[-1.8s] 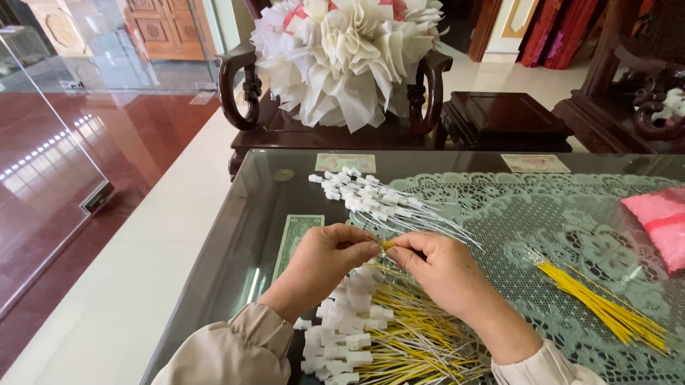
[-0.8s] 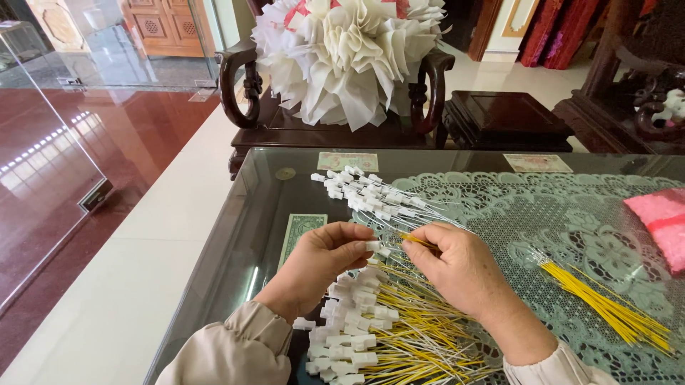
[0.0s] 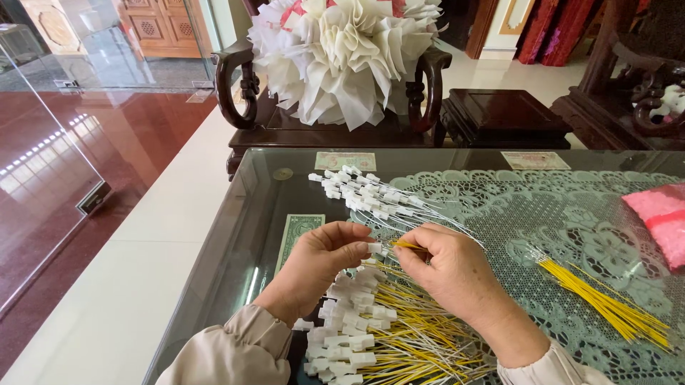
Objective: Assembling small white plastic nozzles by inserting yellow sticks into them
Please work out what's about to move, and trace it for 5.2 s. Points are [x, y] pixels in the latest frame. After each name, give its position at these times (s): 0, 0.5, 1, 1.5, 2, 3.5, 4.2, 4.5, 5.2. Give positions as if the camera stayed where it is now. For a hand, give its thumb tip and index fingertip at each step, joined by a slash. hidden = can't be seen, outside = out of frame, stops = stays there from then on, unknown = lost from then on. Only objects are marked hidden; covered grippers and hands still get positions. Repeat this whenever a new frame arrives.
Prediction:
small bunch of yellow wires: [407, 245] [404, 249] [407, 235] [419, 223] [397, 240] [409, 241] stops
white plastic connector with white wire: hidden hidden hidden [359, 209] [369, 241] [362, 244] [367, 246] stops
left hand: [370, 248]/[369, 236] [373, 251]/[376, 238] [346, 213]/[356, 197] [365, 215]/[362, 206] [371, 249]/[373, 239] [363, 243]/[367, 233] [356, 239]/[364, 232] [360, 241]/[367, 233] [365, 242]/[368, 235]
right hand: [400, 250]/[404, 261] [395, 254]/[394, 264] [404, 243]/[397, 244] [415, 233]/[404, 222] [390, 249]/[386, 256] [399, 248]/[398, 245] [404, 251]/[403, 256] [403, 251]/[403, 260] [398, 250]/[398, 261]

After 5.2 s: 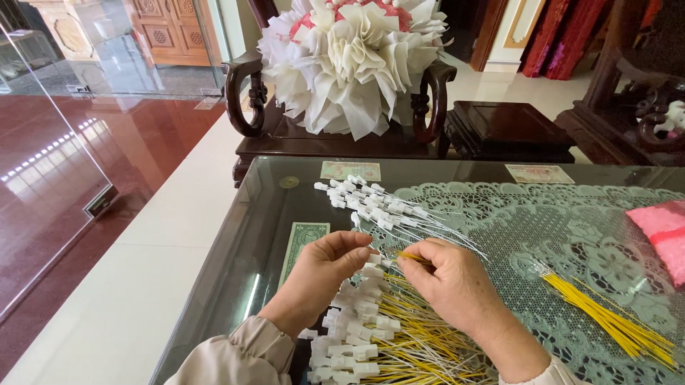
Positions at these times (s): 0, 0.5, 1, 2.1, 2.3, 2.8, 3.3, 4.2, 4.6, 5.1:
small bunch of yellow wires: [412, 257] [410, 257] [412, 254] [394, 270] [411, 250] [417, 239] [403, 245] [418, 251] stops
white plastic connector with white wire: [355, 218] [355, 218] [355, 218] [355, 218] [356, 219] [336, 229] [348, 236] [379, 252] stops
left hand: [370, 251]/[373, 244] [368, 249]/[371, 245] [372, 253]/[374, 246] [337, 221]/[341, 209] [348, 225]/[364, 221] [339, 234]/[346, 230] [371, 245]/[379, 237] [371, 250]/[381, 244] stops
right hand: [402, 260]/[402, 271] [399, 265]/[400, 273] [404, 261]/[406, 272] [388, 283]/[385, 284] [405, 260]/[394, 255] [419, 243]/[419, 253] [406, 254]/[400, 255] [409, 257]/[405, 260] [407, 261]/[410, 267] [407, 261]/[410, 269]

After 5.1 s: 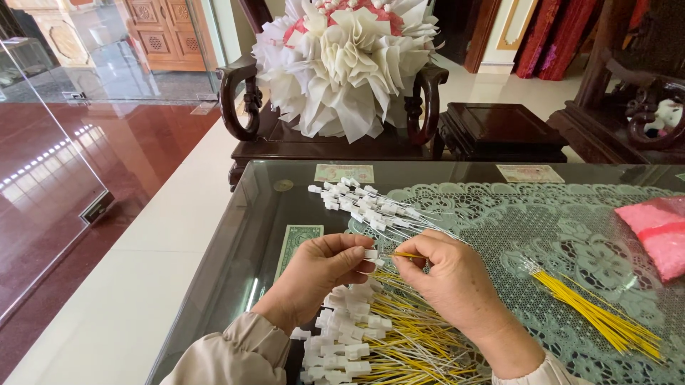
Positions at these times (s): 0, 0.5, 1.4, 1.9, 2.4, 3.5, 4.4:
small bunch of yellow wires: [408, 255] [411, 254] [412, 255] [413, 255] [413, 255] [395, 263] hidden
left hand: [363, 251]/[371, 246] [365, 250]/[372, 246] [366, 250]/[372, 246] [367, 251]/[370, 247] [366, 251]/[370, 246] [346, 218]/[350, 224] [351, 240]/[352, 238]
right hand: [397, 260]/[400, 268] [399, 259]/[400, 263] [396, 261]/[395, 263] [401, 259]/[401, 264] [401, 258]/[399, 261] [395, 263]/[387, 260] [402, 254]/[399, 255]

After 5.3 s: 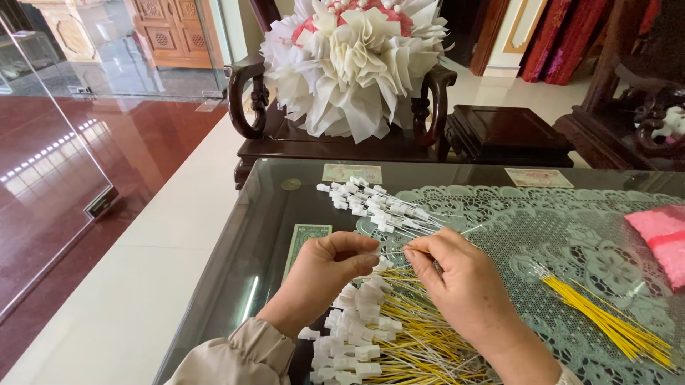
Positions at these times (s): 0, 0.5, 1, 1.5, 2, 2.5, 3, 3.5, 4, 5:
white plastic connector with white wire: [375, 253] [378, 257] [377, 256] [378, 257] [380, 260] [383, 264] [378, 269] [377, 265] [377, 265] hidden
left hand: [377, 261]/[378, 249] [374, 255]/[380, 248] [370, 256]/[378, 248] [372, 257]/[378, 248] [374, 257]/[379, 251] [379, 264]/[382, 254] [370, 268]/[379, 244] [382, 236]/[390, 227] [383, 241]/[384, 237] [365, 232]/[373, 225]
right hand: [410, 256]/[408, 251] [409, 258]/[409, 258] [408, 258]/[409, 255] [405, 261]/[402, 249] [406, 262]/[405, 263] [402, 265]/[401, 270] [391, 282]/[391, 285] [435, 240]/[429, 228] [430, 248]/[425, 251] [409, 229]/[412, 237]

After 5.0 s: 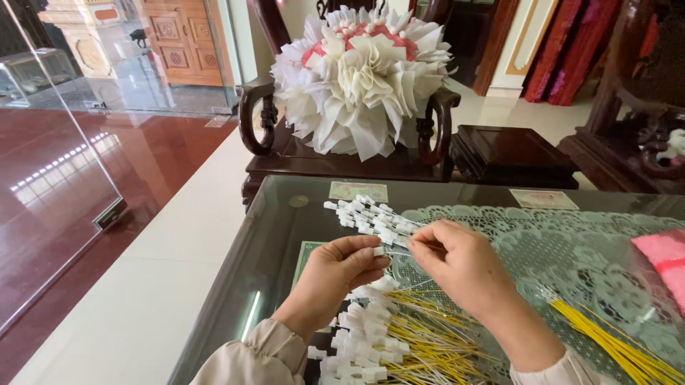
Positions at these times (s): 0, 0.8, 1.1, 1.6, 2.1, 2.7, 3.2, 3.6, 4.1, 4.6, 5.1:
small bunch of yellow wires: hidden hidden hidden hidden [423, 264] [409, 263] hidden hidden hidden hidden hidden
thick bunch of yellow wires: [610, 341] [610, 341] [610, 341] [610, 341] [610, 341] [610, 341] [610, 341] [597, 336] [619, 317] [574, 238] [547, 216]
white plastic connector with white wire: [379, 251] [381, 257] [382, 258] [385, 260] [386, 261] [392, 267] [385, 280] stops
left hand: [371, 250]/[379, 243] [374, 255]/[383, 248] [375, 255]/[383, 249] [377, 258]/[385, 251] [378, 258]/[388, 252] [385, 262]/[392, 260] [371, 248]/[375, 248] [376, 255]/[380, 254] [376, 254]/[382, 255] [375, 235]/[379, 231] [381, 194]/[393, 196]
right hand: [416, 247]/[418, 256] [413, 260]/[416, 265] [412, 260]/[416, 266] [415, 260]/[420, 269] [413, 260]/[414, 265] [406, 266]/[408, 269] [548, 287]/[556, 276] [561, 334]/[587, 310] [584, 300]/[589, 307] [573, 246]/[570, 247] [436, 235]/[425, 233]

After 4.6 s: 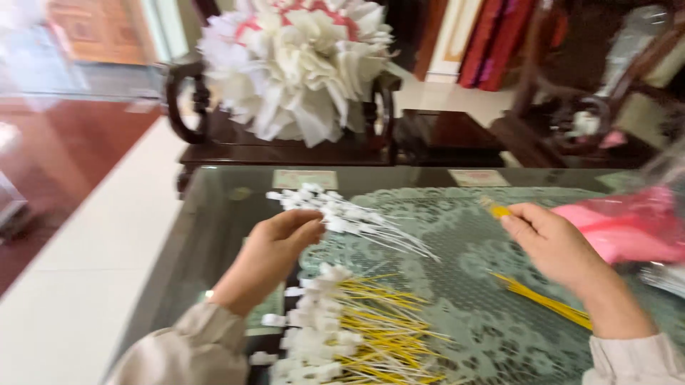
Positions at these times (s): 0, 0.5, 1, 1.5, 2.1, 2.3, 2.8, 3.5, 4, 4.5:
thick bunch of yellow wires: [506, 215] [487, 193] [463, 166] [460, 169] [441, 174] [437, 178] [456, 179] [354, 235] [348, 244] [362, 234]
white plastic connector with white wire: hidden hidden hidden [374, 226] [359, 205] [357, 200] [416, 183] [318, 234] [327, 242] [317, 242]
left hand: [321, 226]/[325, 221] [324, 182]/[338, 184] [372, 222]/[379, 212] [373, 231]/[374, 230] [374, 207]/[370, 209] [369, 203]/[366, 201] [363, 213]/[372, 179] [310, 228]/[316, 230] [326, 246]/[329, 243] [315, 248]/[324, 232]
right hand: [505, 222]/[502, 223] [383, 222]/[372, 220] [440, 193]/[435, 192] [434, 197]/[426, 198] [421, 198]/[424, 215] [422, 208]/[412, 207] [438, 199]/[438, 194] [354, 237]/[343, 244] [340, 246]/[348, 257] [344, 239]/[354, 251]

